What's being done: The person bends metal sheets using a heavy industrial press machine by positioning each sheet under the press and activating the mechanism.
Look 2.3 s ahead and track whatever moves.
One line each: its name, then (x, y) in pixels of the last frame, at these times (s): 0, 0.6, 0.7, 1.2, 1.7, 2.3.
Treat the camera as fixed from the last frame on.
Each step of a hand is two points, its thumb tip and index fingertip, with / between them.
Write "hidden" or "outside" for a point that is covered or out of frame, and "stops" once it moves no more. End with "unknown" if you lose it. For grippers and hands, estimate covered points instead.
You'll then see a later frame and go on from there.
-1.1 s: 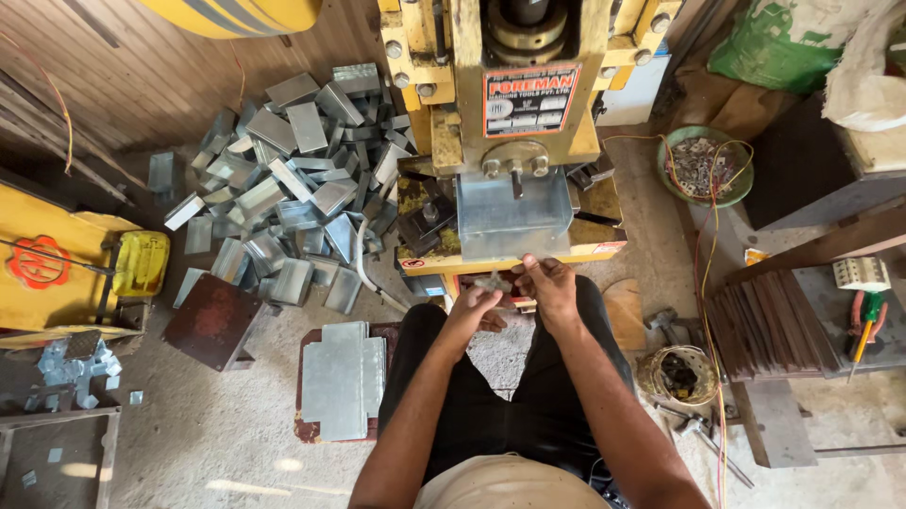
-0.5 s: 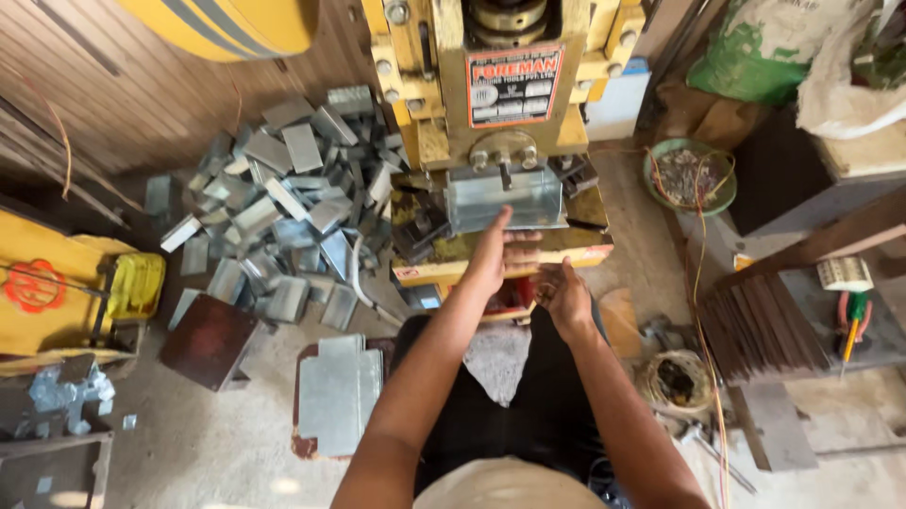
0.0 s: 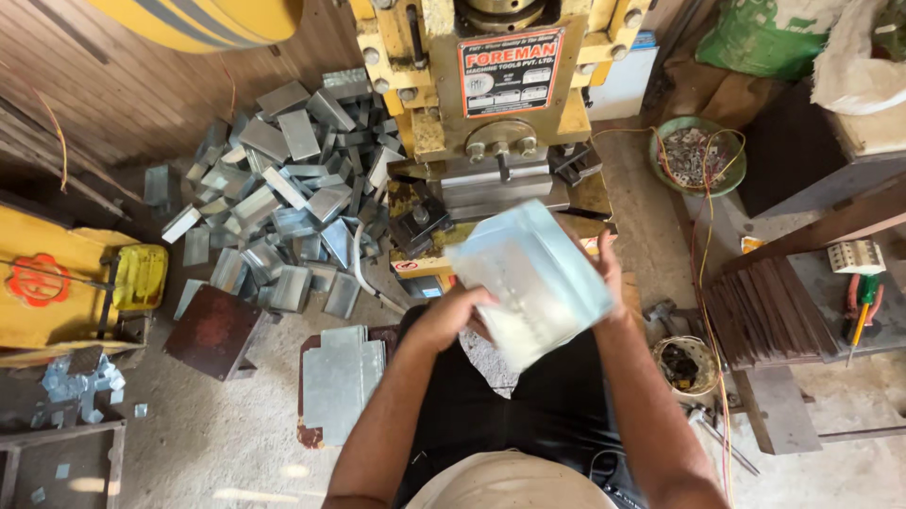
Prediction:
bent galvanized metal sheet: (529, 283) (508, 200) (507, 197) (506, 196) (504, 192) (416, 332)
left hand: (492, 281)/(506, 291) (475, 236)/(468, 228) (470, 231)/(464, 225) (471, 224)/(439, 213) (484, 235)/(445, 207) (388, 353)/(384, 367)
right hand: (593, 244)/(556, 233) (531, 231)/(556, 192) (532, 226)/(554, 189) (532, 221)/(560, 195) (547, 203)/(555, 189) (458, 332)/(460, 308)

